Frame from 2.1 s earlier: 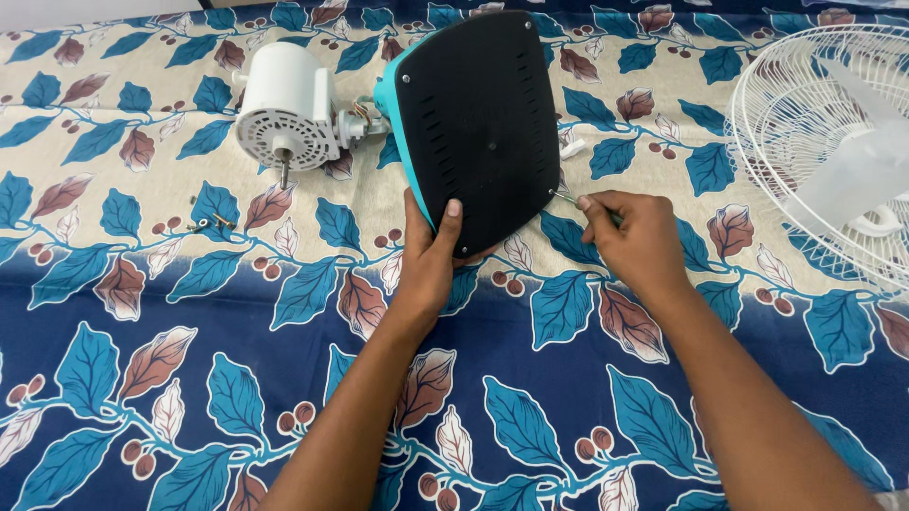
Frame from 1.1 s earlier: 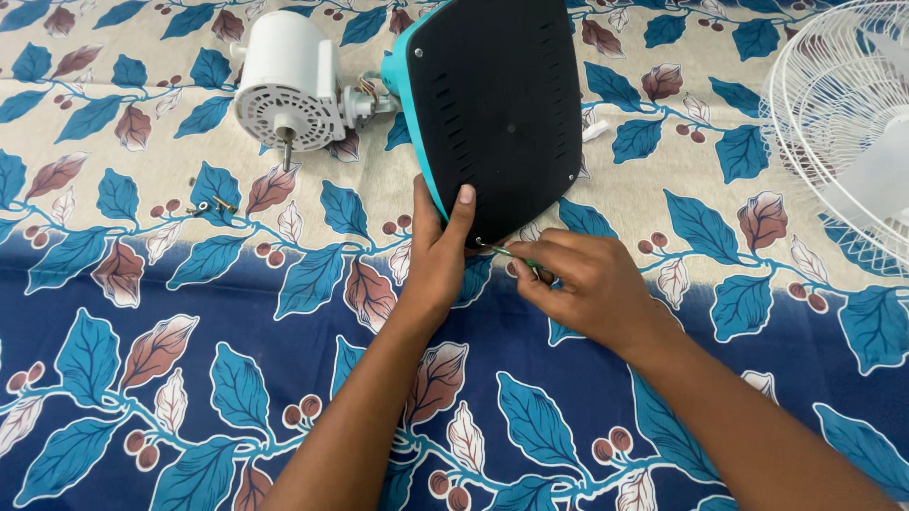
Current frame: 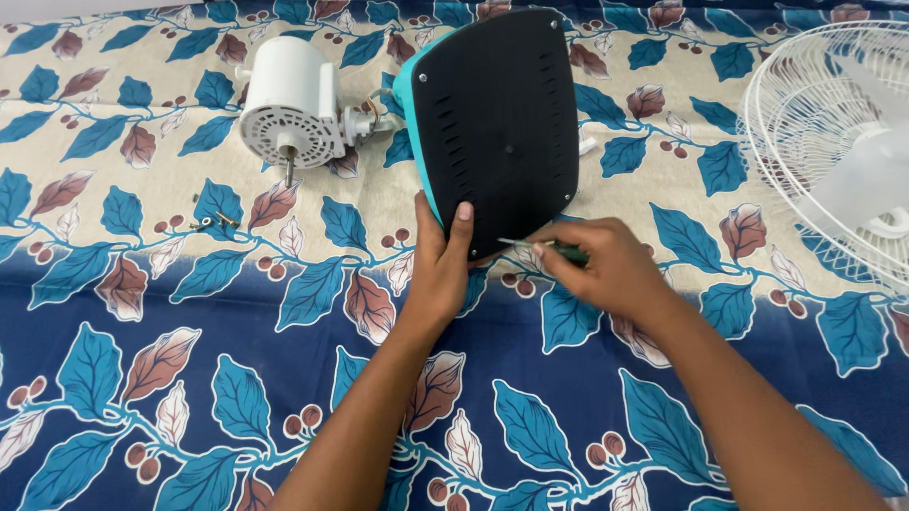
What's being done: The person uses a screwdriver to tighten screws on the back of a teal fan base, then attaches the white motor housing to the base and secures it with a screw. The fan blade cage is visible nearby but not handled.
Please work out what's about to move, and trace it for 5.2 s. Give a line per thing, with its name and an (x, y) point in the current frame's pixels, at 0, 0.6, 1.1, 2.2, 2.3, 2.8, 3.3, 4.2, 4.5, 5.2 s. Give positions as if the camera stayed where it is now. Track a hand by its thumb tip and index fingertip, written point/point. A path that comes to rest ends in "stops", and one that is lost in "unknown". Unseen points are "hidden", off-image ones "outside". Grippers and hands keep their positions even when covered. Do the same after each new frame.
teal fan base: (487, 132) (492, 140) (495, 145) stops
green screwdriver: (557, 248) (643, 198) (638, 209) (641, 219) (641, 219) (656, 199) (651, 194) (664, 209) stops
left hand: (463, 201)/(446, 179) (404, 201)/(404, 170) (394, 197)/(405, 195) (415, 241)/(416, 238) (414, 245)/(417, 244) (422, 231)/(430, 217) (413, 199)/(426, 185) (437, 201)/(419, 167) (446, 203)/(433, 169) (446, 201)/(433, 167)
right hand: (540, 248)/(535, 241) (650, 197)/(643, 167) (603, 194)/(600, 215) (676, 185)/(685, 206) (688, 181)/(696, 200) (647, 199)/(647, 180) (624, 185)/(627, 170) (570, 218)/(594, 149) (560, 226)/(585, 152) (556, 226)/(580, 153)

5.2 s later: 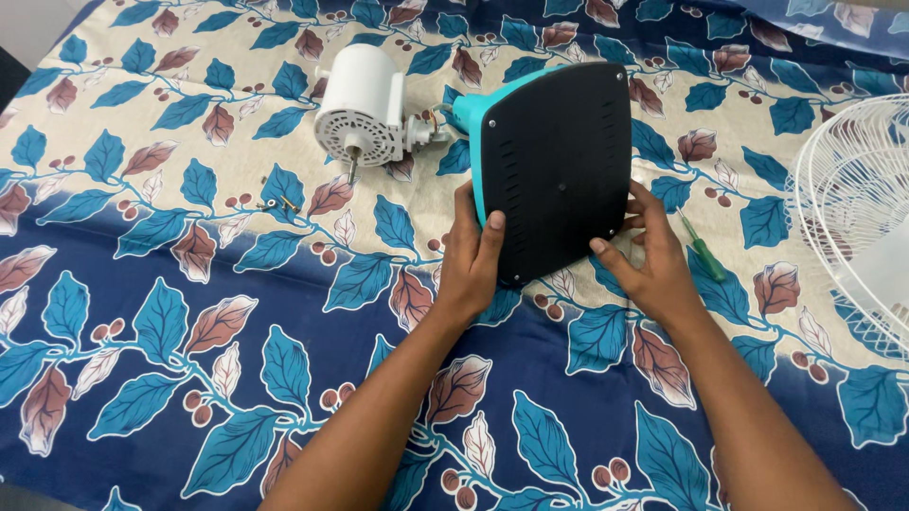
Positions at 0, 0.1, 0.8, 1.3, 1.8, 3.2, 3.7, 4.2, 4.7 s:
teal fan base: (548, 170) (550, 172) (557, 161) (563, 170) (525, 166) (594, 119) (592, 97) (578, 120) (496, 192)
white motor housing: (362, 106) (362, 106) (362, 106) (362, 106) (362, 106) (340, 130) (331, 129) (252, 42) outside
left hand: (497, 210)/(488, 176) (498, 210)/(488, 176) (518, 233)/(503, 178) (513, 226)/(516, 194) (481, 199)/(486, 176) (368, 173)/(304, 133) (360, 170)/(294, 134) (285, 103)/(239, 66) outside
right hand: (593, 246)/(627, 181) (593, 247)/(629, 181) (528, 290)/(621, 173) (544, 277)/(635, 177) (486, 213)/(541, 85) (489, 154)/(477, 130) (510, 159)/(503, 112) (488, 68)/outside (459, 143)/(495, 70)

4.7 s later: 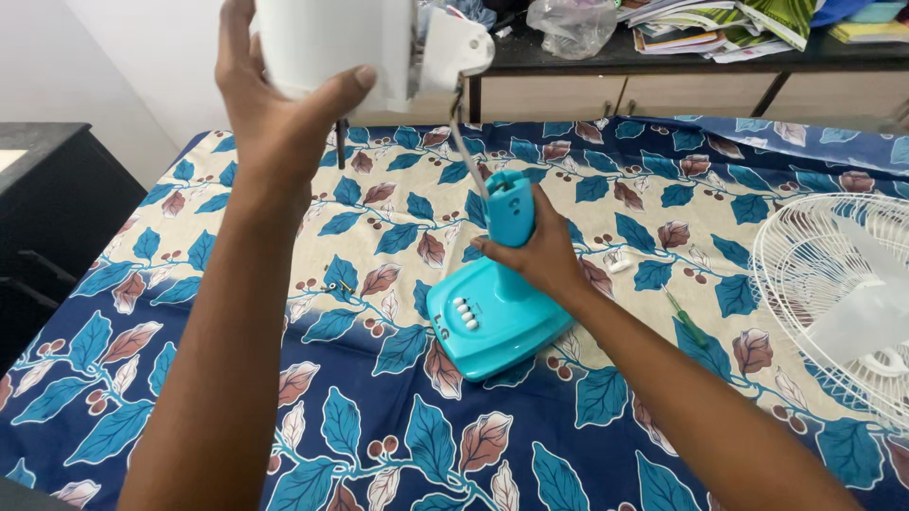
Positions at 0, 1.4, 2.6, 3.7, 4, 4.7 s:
teal fan base: (504, 284) (527, 295) stops
white motor housing: (338, 43) (510, 67) (566, 89) (569, 95) (572, 97) (582, 99)
left hand: (365, 84)/outside (469, 139)/(450, 11) (496, 160)/(512, 46) (511, 160)/(517, 38) (514, 163)/(520, 49) (524, 170)/(538, 45)
right hand: (476, 248)/(501, 197) (533, 191)/(533, 185) (530, 174)/(527, 143) (528, 186)/(533, 156) (530, 188)/(535, 154) (532, 189)/(534, 164)

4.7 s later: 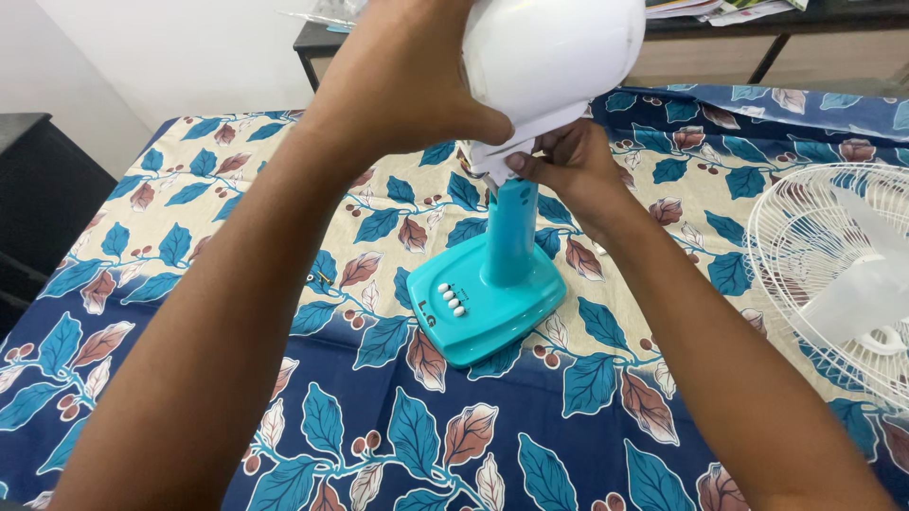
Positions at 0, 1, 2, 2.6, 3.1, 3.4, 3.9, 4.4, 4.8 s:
white motor housing: (551, 62) (589, 61) (594, 63) (580, 67) (577, 66) (566, 74) (559, 85) stops
left hand: (496, 144)/(504, 3) (505, 152)/(533, 16) (516, 153)/(527, 11) (503, 149)/(512, 21) (503, 155)/(511, 19) (495, 156)/(514, 11) (493, 171)/(535, 13) (497, 169)/(524, 10) (498, 170)/(539, 13)
right hand: (509, 164)/(511, 137) (517, 164)/(524, 129) (522, 164)/(527, 139) (518, 167)/(524, 139) (520, 168)/(527, 134) (518, 173)/(526, 139) (512, 186)/(536, 121) (512, 190)/(531, 131) (521, 196)/(529, 144)

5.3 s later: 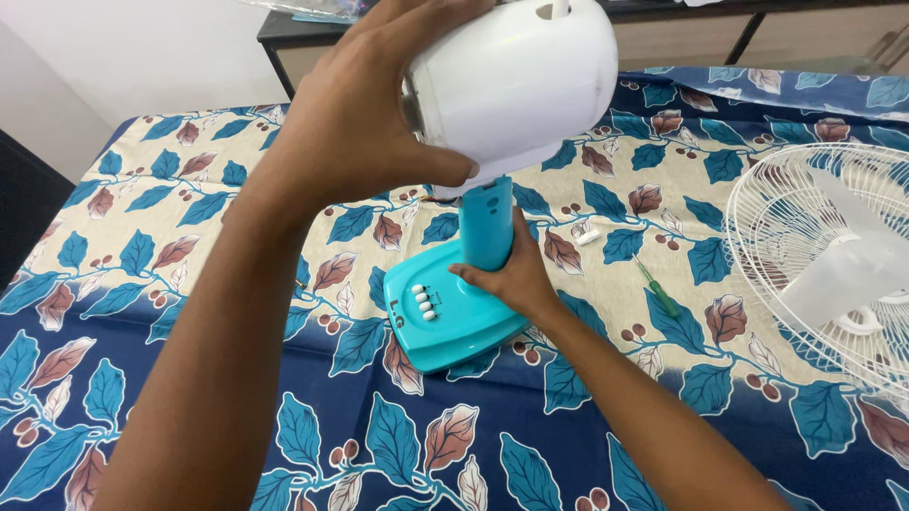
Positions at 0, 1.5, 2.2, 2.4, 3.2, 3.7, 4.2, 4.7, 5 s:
teal fan base: (472, 281) (473, 277) (565, 315) (560, 323) (530, 312) (531, 283) stops
white motor housing: (511, 91) (499, 68) (256, 215) (250, 243) (255, 258) (252, 259) (251, 257) (255, 248) (257, 244)
white knob screw: (587, 234) (587, 234) hidden hidden hidden hidden hidden (512, 144) (413, 222)
left hand: (457, 174)/(481, 7) (463, 138)/(457, 0) (302, 292)/(197, 211) (304, 315)/(204, 250) (293, 308)/(213, 271) (290, 306)/(215, 275) (288, 303)/(212, 269) (295, 300)/(212, 261) (296, 299)/(214, 254)
right hand: (452, 271)/(488, 203) (458, 257)/(509, 194) (512, 309)/(493, 197) (507, 314)/(488, 201) (488, 291)/(461, 184) (597, 203)/(591, 185) (597, 197)/(598, 183) (503, 173)/(495, 132) (414, 241)/(403, 214)

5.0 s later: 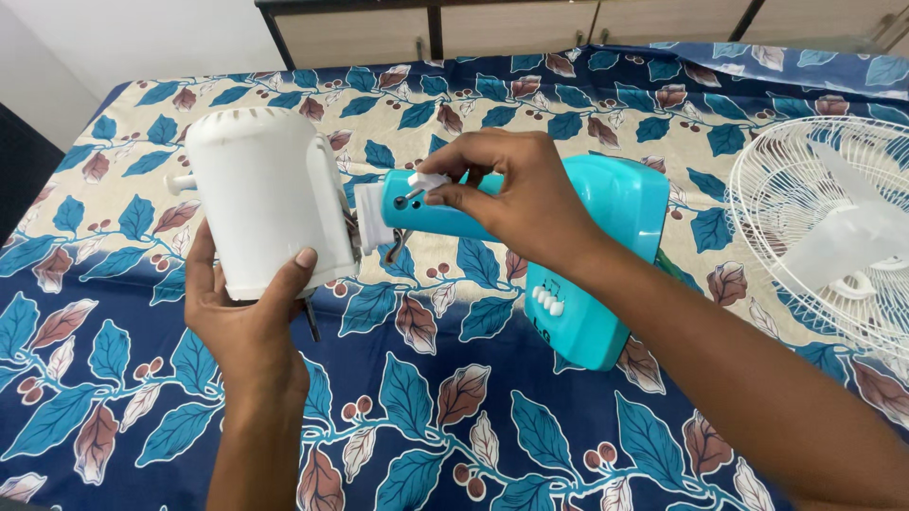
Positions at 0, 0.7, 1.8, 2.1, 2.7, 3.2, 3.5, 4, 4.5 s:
teal fan base: (589, 227) (589, 227) (589, 227) (589, 227) (589, 227) (589, 227) (589, 227) (542, 224) (505, 224)
white motor housing: (268, 202) (270, 194) (271, 192) (272, 194) (272, 196) (267, 209) (265, 212) (262, 272) (287, 361)
white knob screw: (428, 182) (411, 204) (410, 203) (414, 180) (552, 116) hidden hidden hidden (592, 214)
left hand: (310, 259)/(223, 213) (316, 257)/(220, 205) (316, 255)/(218, 205) (315, 257)/(218, 205) (317, 260)/(222, 205) (311, 265)/(222, 217) (308, 268)/(216, 220) (302, 313)/(213, 291) (316, 392)/(238, 382)
right hand: (431, 199)/(420, 171) (417, 214)/(407, 199) (413, 234)/(403, 192) (434, 195)/(405, 159) (567, 139)/(564, 91) (616, 203)/(611, 183) (656, 71)/(649, 66) (404, 280)/(345, 216) (413, 340)/(353, 305)

